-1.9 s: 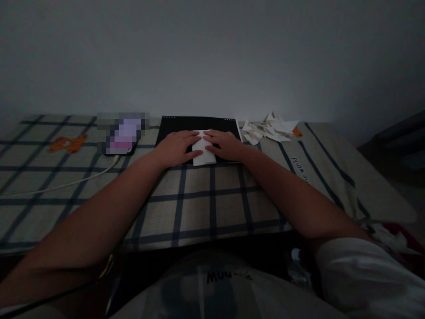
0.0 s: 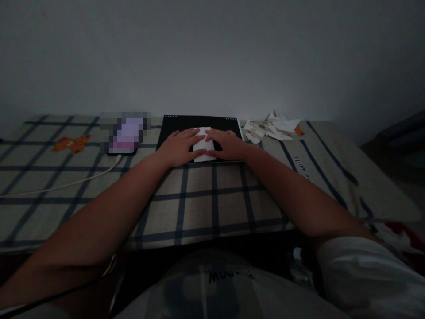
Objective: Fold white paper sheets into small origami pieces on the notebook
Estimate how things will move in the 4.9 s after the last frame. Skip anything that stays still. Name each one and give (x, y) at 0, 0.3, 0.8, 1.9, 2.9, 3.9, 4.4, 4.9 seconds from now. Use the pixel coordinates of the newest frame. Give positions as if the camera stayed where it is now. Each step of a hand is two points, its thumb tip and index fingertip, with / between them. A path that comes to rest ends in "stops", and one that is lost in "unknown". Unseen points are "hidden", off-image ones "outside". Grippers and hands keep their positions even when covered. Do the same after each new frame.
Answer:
right hand: (205, 155)/(203, 141) (205, 153)/(203, 139) (211, 145)/(207, 145) (211, 131)/(206, 134) (213, 150)/(205, 143) (208, 149)/(204, 140) stops

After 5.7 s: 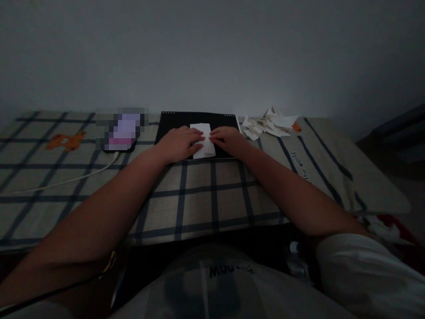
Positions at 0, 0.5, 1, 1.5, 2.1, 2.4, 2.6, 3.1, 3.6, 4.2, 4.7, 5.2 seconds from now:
left hand: (202, 145)/(204, 139) (205, 147)/(202, 140) (206, 153)/(204, 138) (206, 149)/(203, 140) (200, 151)/(203, 139) (201, 155)/(205, 140) (202, 154)/(206, 140) (200, 154)/(205, 139) (196, 153)/(202, 145) (197, 147)/(200, 141) (195, 137)/(195, 128) (197, 142)/(196, 135)
right hand: (211, 140)/(205, 141) (211, 144)/(206, 144) (213, 154)/(206, 146) (212, 151)/(206, 146) (206, 154)/(205, 158) (206, 152)/(203, 156) (208, 148)/(205, 154) (215, 136)/(211, 138) (217, 137)/(216, 140) (215, 138)/(213, 140) (218, 132)/(214, 129) (213, 142)/(212, 136)

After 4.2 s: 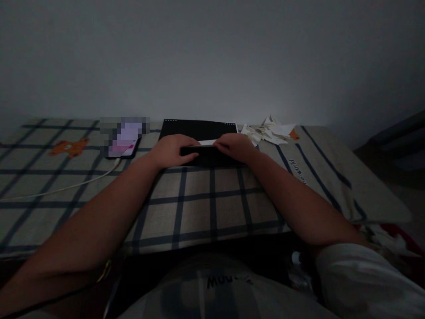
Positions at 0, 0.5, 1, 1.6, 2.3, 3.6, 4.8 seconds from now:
white folded paper sheet: (205, 144) (204, 144) (204, 149) (205, 150) (206, 153) (205, 142) (205, 144)
left hand: (197, 154)/(200, 148) (195, 144)/(196, 135) (197, 149)/(197, 142) (193, 149)/(197, 148) (198, 153)/(200, 152) (216, 161)/(204, 142) (208, 161)/(192, 142)
right hand: (215, 145)/(213, 147) (218, 139)/(214, 136) (213, 149)/(212, 143) (220, 146)/(215, 148) (216, 151)/(212, 152) (203, 158)/(201, 144) (213, 156)/(215, 144)

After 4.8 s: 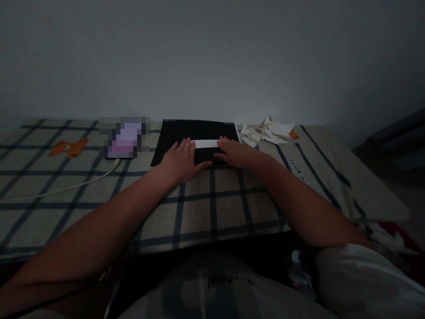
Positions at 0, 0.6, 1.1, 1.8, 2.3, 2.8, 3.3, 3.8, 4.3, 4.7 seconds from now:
white folded paper sheet: (205, 144) (205, 143) (202, 131) (210, 135) (208, 133) (208, 135) (206, 132) (210, 144) stops
left hand: (208, 161)/(192, 142) (195, 146)/(194, 141) (194, 139)/(194, 140) (212, 148)/(213, 141) (203, 146)/(207, 133) (202, 139)/(203, 132) (200, 134)/(198, 131) (191, 148)/(204, 145) (204, 152)/(207, 149) (197, 151)/(198, 149)
right hand: (213, 156)/(215, 144) (219, 144)/(215, 140) (222, 132)/(216, 130) (208, 140)/(206, 134) (213, 138)/(207, 133) (213, 140)/(207, 129) (211, 140)/(212, 130) (223, 143)/(217, 148) (223, 144)/(217, 150) (228, 146)/(219, 149)

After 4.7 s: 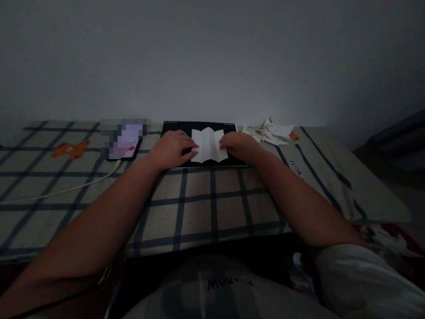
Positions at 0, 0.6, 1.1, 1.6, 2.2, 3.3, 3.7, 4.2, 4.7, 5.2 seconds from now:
left hand: (197, 153)/(198, 150) (198, 154)/(203, 146) (198, 162)/(200, 148) (197, 154)/(198, 153) (197, 158)/(195, 154) (191, 144)/(183, 151) (191, 144)/(187, 148) (191, 145)/(191, 134) (191, 145)/(191, 131) (190, 140)/(189, 121)
right hand: (228, 147)/(219, 150) (216, 153)/(216, 148) (217, 161)/(217, 145) (218, 160)/(219, 153) (220, 151)/(223, 155) (217, 141)/(222, 148) (218, 145)/(214, 139) (219, 149)/(213, 133) (218, 150)/(212, 136) (219, 147)/(212, 132)

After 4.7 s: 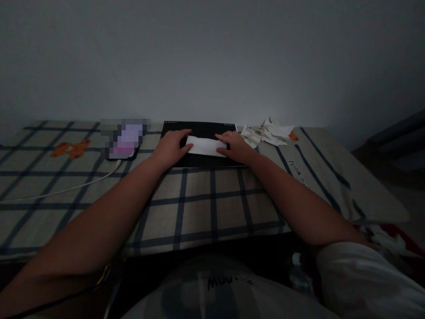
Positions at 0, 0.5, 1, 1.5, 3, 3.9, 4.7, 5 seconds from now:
white folded paper sheet: (207, 146) (206, 144) (208, 165) (209, 160) (206, 157) (206, 152) (206, 145) (204, 143)
left hand: (191, 145)/(191, 131) (190, 140)/(189, 121) (200, 145)/(196, 120) (203, 137)/(200, 140) (201, 136)/(196, 141) (199, 138)/(196, 141) (200, 137)/(194, 141) (196, 135)/(192, 141)
right hand: (218, 150)/(212, 136) (219, 147)/(212, 132) (207, 145)/(211, 152) (209, 140)/(213, 144) (211, 140)/(213, 143) (212, 135)/(214, 139) (211, 137)/(214, 141) (210, 140)/(213, 142)

